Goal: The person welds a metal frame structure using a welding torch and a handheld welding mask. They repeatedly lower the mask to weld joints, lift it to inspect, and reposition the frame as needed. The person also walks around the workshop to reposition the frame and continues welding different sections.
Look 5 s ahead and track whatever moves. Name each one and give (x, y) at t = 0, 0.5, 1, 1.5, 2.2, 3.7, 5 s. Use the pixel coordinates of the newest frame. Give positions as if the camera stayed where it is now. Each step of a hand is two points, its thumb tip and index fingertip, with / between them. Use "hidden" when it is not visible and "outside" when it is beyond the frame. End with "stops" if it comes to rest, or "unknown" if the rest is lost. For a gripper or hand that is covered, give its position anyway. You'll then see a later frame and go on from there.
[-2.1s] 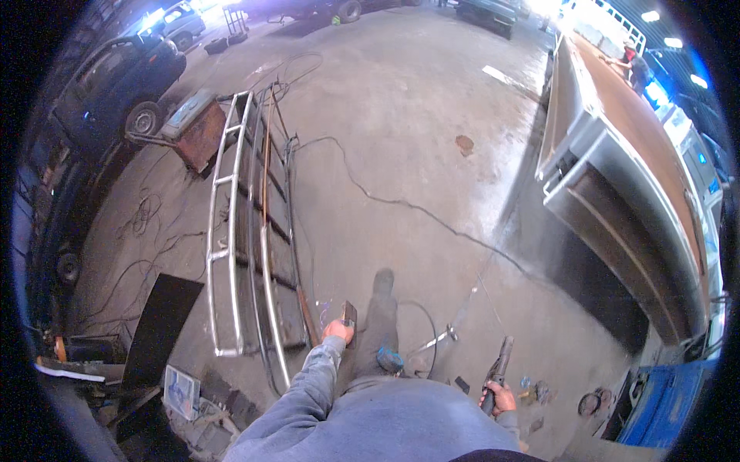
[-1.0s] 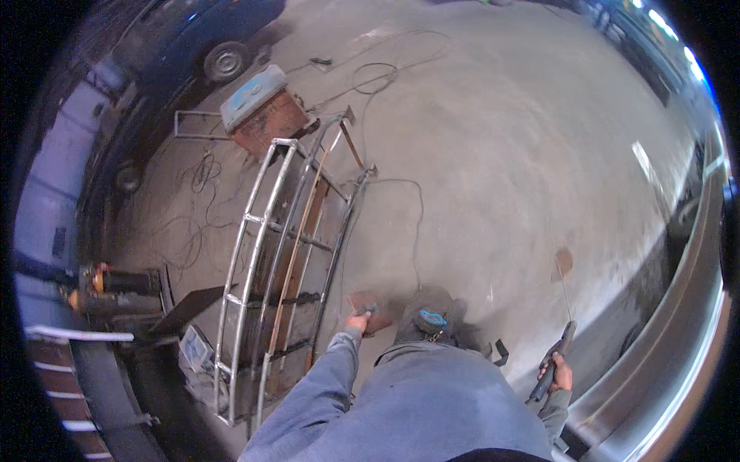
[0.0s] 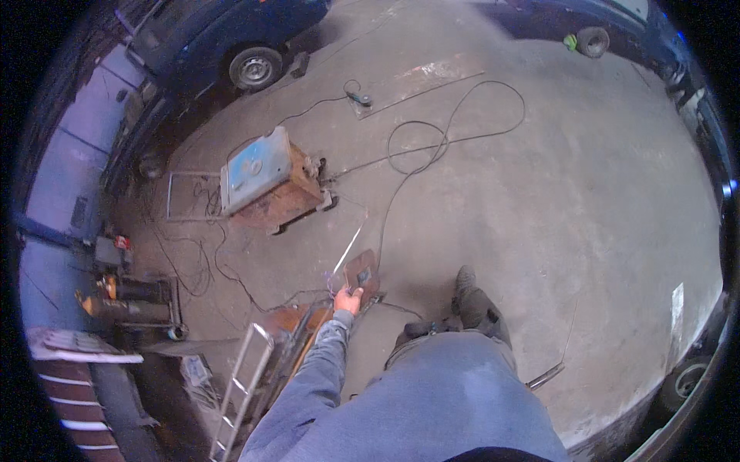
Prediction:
brown handheld welding mask: (363, 276) (361, 185) (348, 158) (363, 69) (303, 127) (447, 53) (460, 39)
welding torch (electrode holder with cable): (543, 377) (541, 351) (528, 321) (510, 277) (515, 277) (526, 264) (510, 244)
left hand: (361, 292)/(355, 285) (358, 191)/(349, 190) (347, 159)/(337, 162) (359, 65)/(350, 67) (299, 123)/(293, 124) (443, 51)/(439, 51) (456, 36)/(451, 35)
right hand: (515, 383)/(516, 387) (515, 343)/(514, 350) (510, 312)/(508, 319) (501, 269)/(500, 276) (503, 267)/(507, 280) (518, 246)/(523, 265) (500, 227)/(503, 245)

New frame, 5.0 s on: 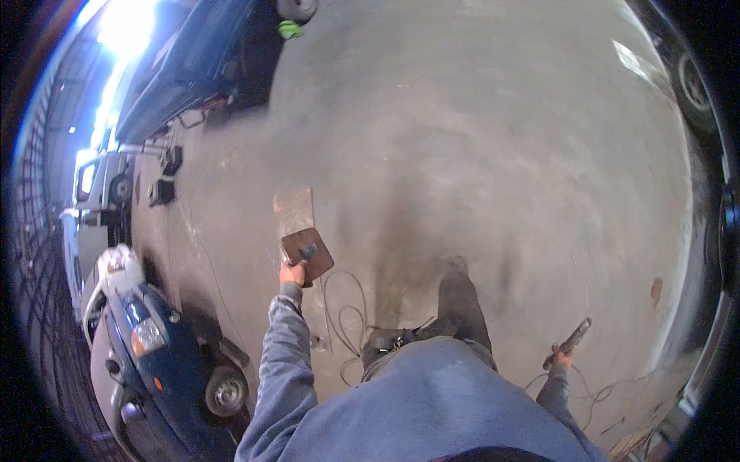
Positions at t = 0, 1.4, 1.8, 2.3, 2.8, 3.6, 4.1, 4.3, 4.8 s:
brown handheld welding mask: (308, 253) (542, 208) (604, 212) (665, 230) (683, 273) (700, 315) (690, 343) (687, 368) (686, 381)
welding torch (electrode holder with cable): (568, 343) (550, 408) (587, 438) (614, 426) (645, 420) (652, 417) (645, 438) (640, 445) (636, 441)
left hand: (304, 262)/(296, 260) (547, 206)/(531, 196) (605, 210)/(600, 197) (667, 228)/(664, 220) (685, 271)/(683, 267) (704, 312)/(703, 310) (693, 342)/(691, 339) (690, 366)/(689, 364) (688, 380)/(688, 378)
right hand: (553, 347)/(563, 342) (559, 405)/(553, 401) (593, 435)/(588, 433) (616, 428)/(614, 423) (647, 422)/(644, 417) (652, 420)/(651, 415) (645, 440)/(645, 436) (641, 446)/(640, 443) (637, 441)/(637, 439)

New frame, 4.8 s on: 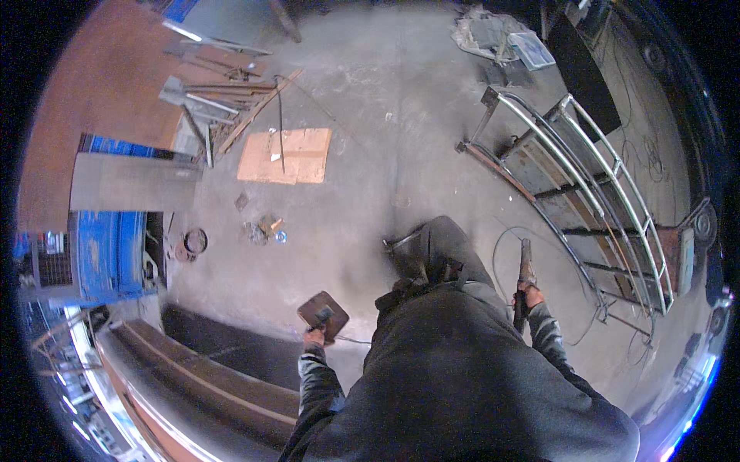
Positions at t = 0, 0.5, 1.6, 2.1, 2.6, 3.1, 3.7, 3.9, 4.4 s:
brown handheld welding mask: (324, 315) (297, 185) (375, 13) (448, 7) (463, 21) (474, 74) (477, 79) (502, 75) (503, 37)
welding torch (electrode holder with cable): (524, 282) (497, 235) (388, 165) (342, 108) (357, 74) (388, 87) (388, 63) (393, 59) (405, 67)
left hand: (325, 325)/(323, 322) (294, 192)/(293, 191) (368, 12)/(368, 13) (440, 0)/(443, 3) (461, 15)/(463, 17) (470, 70)/(475, 72) (478, 77)/(483, 78) (493, 69)/(498, 71) (488, 36)/(492, 41)
right hand: (523, 284)/(520, 286) (490, 240)/(486, 243) (392, 161)/(383, 163) (348, 105)/(342, 110) (362, 73)/(356, 77) (390, 84)/(390, 91) (389, 53)/(389, 72) (395, 48)/(392, 67) (403, 57)/(400, 69)

